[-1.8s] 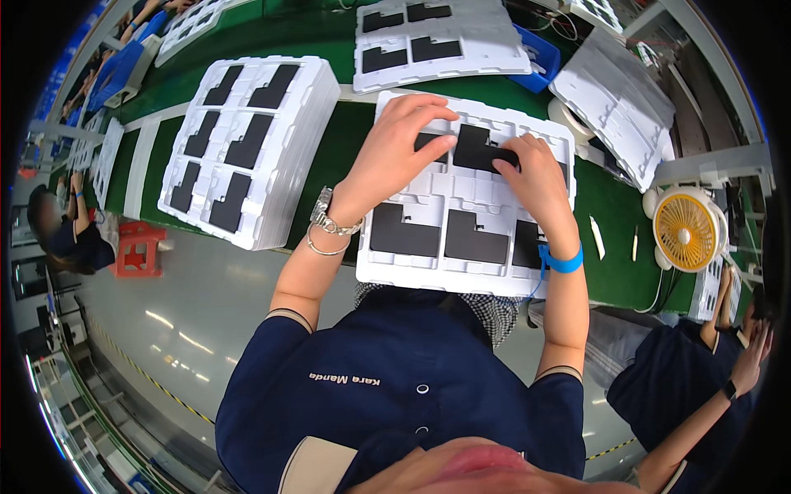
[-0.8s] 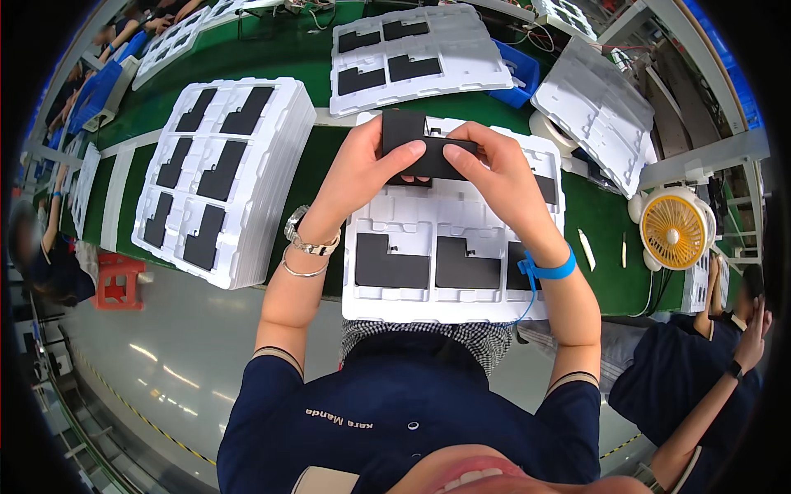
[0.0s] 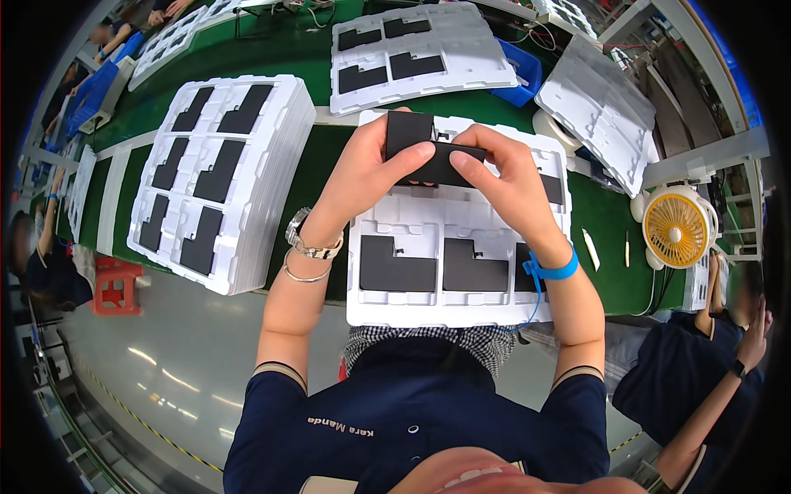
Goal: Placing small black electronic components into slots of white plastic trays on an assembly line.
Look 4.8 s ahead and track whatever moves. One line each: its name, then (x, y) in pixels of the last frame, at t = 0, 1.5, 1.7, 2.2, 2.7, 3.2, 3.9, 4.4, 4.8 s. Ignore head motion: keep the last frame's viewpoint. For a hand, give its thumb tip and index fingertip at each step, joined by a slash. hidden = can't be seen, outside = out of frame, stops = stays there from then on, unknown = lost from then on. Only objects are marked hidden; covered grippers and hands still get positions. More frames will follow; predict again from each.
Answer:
black L-shaped component: (429, 156) (435, 169) (430, 169) (431, 173) (431, 183) (432, 202) (432, 191) (426, 178) (426, 179)
left hand: (428, 147)/(424, 142) (446, 173)/(424, 165) (441, 169)/(421, 164) (441, 175)/(422, 170) (429, 159)/(419, 166) (430, 177)/(422, 183) (432, 176)/(417, 175) (435, 180)/(418, 166) unknown
right hand: (453, 161)/(456, 157) (457, 167)/(460, 161) (457, 165)/(457, 159) (453, 171)/(455, 167) (452, 168)/(449, 168) (439, 183)/(443, 183) (453, 171)/(451, 174) (447, 176)/(448, 172) (446, 175)/(446, 169)

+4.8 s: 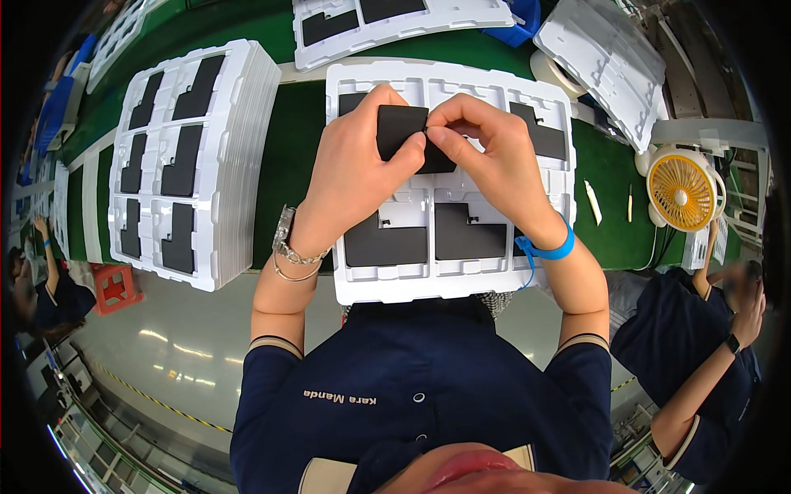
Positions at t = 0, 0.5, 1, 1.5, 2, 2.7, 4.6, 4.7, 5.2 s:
black L-shaped component: (410, 140) (406, 136) (408, 139) (408, 139) (408, 141) (411, 141) (502, 137) stops
black L-shaped component: (539, 137) (539, 137) (539, 137) (539, 137) (539, 137) (539, 137) (501, 198) (502, 210) (499, 220)
right hand: (433, 134)/(434, 127) (430, 131)/(434, 127) (433, 131)/(438, 130) (429, 128)/(426, 128) (432, 129)/(424, 127) (433, 129)/(423, 123) (533, 167)/(520, 169) (514, 187)/(510, 184) (507, 193)/(507, 194)

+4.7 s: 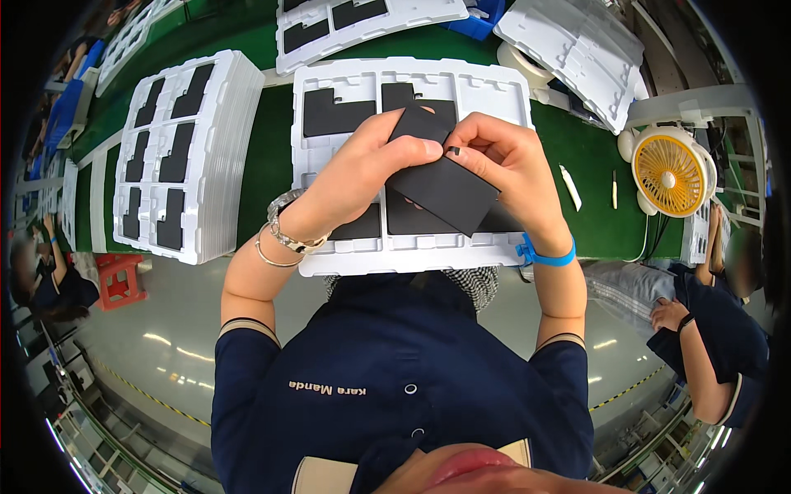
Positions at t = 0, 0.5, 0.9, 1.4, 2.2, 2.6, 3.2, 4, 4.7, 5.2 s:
black L-shaped component: (439, 177) (439, 188) (434, 183) (428, 149) (427, 147) (425, 147) (426, 145) (501, 115) (488, 116) (488, 116)
black L-shaped component: (358, 224) (358, 224) (358, 224) (358, 224) (358, 224) (358, 224) (358, 224) (358, 224) (381, 207) (371, 201)
left hand: (430, 139)/(438, 139) (437, 155)/(443, 156) (435, 157)/(435, 157) (434, 151)/(418, 138) (435, 151)/(416, 132) (431, 146)/(415, 129) (430, 147)/(415, 137) (316, 225)/(303, 177) (356, 205)/(345, 185) (371, 206)/(356, 194)
right hand: (450, 154)/(449, 154) (445, 162)/(449, 165) (444, 158)/(448, 158) (449, 151)/(451, 143) (444, 145)/(447, 136) (447, 142)/(446, 139) (447, 142)/(440, 141) (520, 120)/(526, 107) (417, 201)/(409, 175) (384, 193)/(384, 185)

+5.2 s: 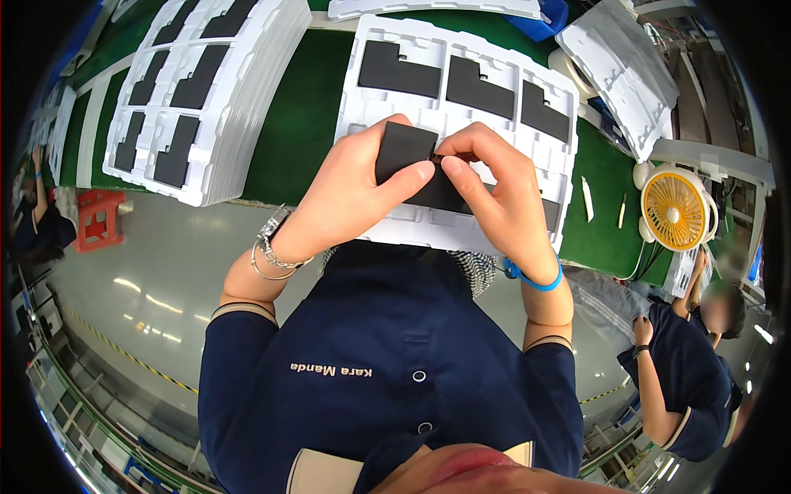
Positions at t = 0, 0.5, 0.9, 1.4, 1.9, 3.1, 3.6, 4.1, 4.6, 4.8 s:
black L-shaped component: (415, 168) (417, 167) (416, 168) (406, 176) (394, 182) (362, 152) stops
black L-shaped component: (478, 193) (478, 193) (478, 193) (478, 193) (478, 193) (425, 183) (420, 185) (419, 187) (478, 192) (465, 192)
left hand: (431, 173)/(411, 157) (429, 172)/(409, 156) (427, 176)/(409, 159) (418, 179)/(396, 166) (386, 163)/(384, 157) (437, 189)/(417, 177) (431, 190)/(411, 177) (427, 191)/(409, 180) (372, 177)/(371, 134) (359, 185)/(361, 142)
right hand: (447, 164)/(447, 155) (445, 166)/(450, 162) (439, 170)/(444, 166) (427, 177)/(427, 171) (468, 172)/(472, 160) (451, 177)/(453, 171) (445, 180)/(446, 175) (439, 187)/(436, 181) (496, 189)/(496, 183) (523, 184)/(527, 170)

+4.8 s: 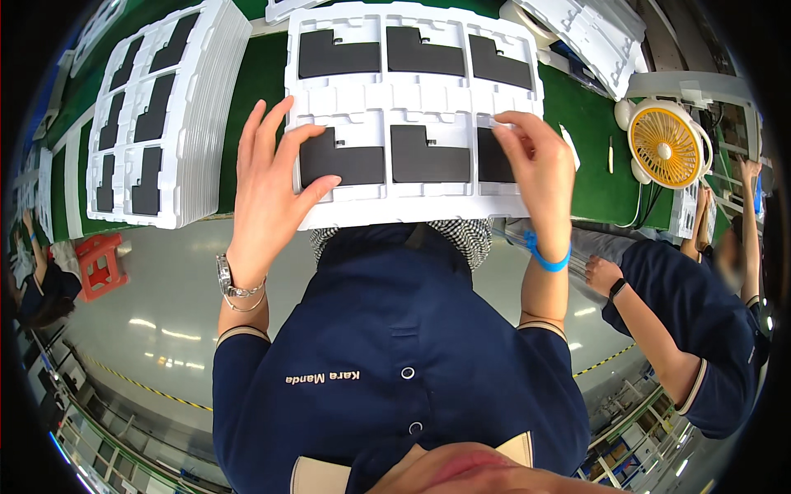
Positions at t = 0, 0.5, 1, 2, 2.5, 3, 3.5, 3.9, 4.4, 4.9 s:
black L-shaped component: (428, 159) (428, 159) (428, 159) (428, 159) (428, 159) (428, 159) (428, 159) (428, 159) (429, 166) (416, 173)
black L-shaped component: (497, 158) (504, 158) (393, 160) (377, 158) (368, 159) (373, 163) (387, 162) (497, 139) (504, 159) (516, 158)
left hand: (322, 176)/(313, 133) (393, 195)/(383, 152) (407, 159)/(394, 138) (396, 161)/(379, 141) (387, 161)/(368, 146) (386, 160)/(372, 141) (394, 155)/(378, 130) (407, 171)/(396, 122) (418, 178)/(406, 151) (419, 164)/(406, 155)
right hand: (492, 141)/(494, 126) (496, 155)/(501, 128) (426, 155)/(426, 142) (412, 151)/(415, 149) (396, 159)/(397, 151) (398, 156)/(394, 153) (409, 150)/(403, 143) (521, 156)/(519, 141) (525, 156)/(538, 139) (437, 178)/(439, 169)

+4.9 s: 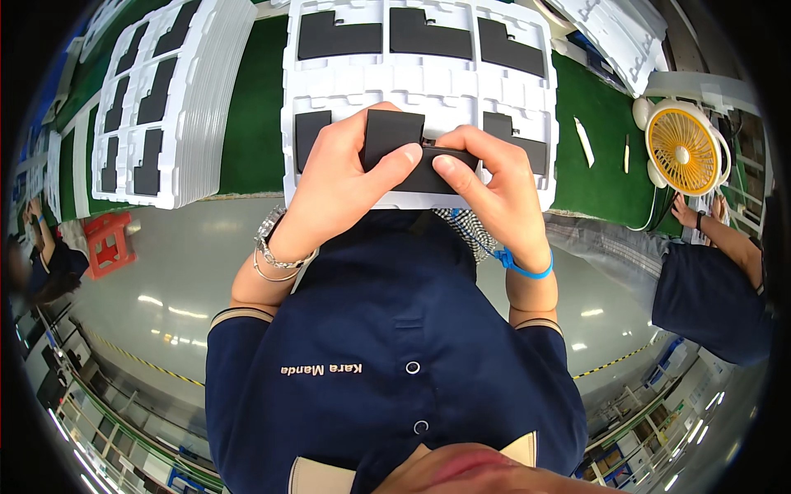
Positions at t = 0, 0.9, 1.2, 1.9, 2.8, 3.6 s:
black L-shaped component: (428, 37) (428, 37) (428, 37) (428, 37) (428, 37) (100, 49)
black L-shaped component: (509, 52) (509, 52) (509, 52) (509, 52) (509, 52) outside
black L-shaped component: (310, 136) (310, 136) (310, 136) (310, 136) (310, 136) (121, 175)
black L-shaped component: (413, 157) (398, 154) (398, 157) (424, 158) (419, 145) (177, 89)
black L-shaped component: (518, 143) (518, 143) (518, 143) (518, 143) (518, 143) (132, 36)
white plastic six-slot tray: (424, 85) (424, 85) (424, 85) (424, 85) (419, 88) (165, 57)
left hand: (416, 147)/(404, 138) (408, 153)/(388, 145) (407, 155)/(386, 146) (403, 150)/(389, 108) (292, 145)/(274, 115) (118, 204)/(111, 179)
right hand: (435, 163)/(439, 154) (425, 150)/(430, 145) (418, 152)/(417, 150) (459, 155)/(462, 155) (534, 125)/(550, 107) (530, 81)/(500, 50)

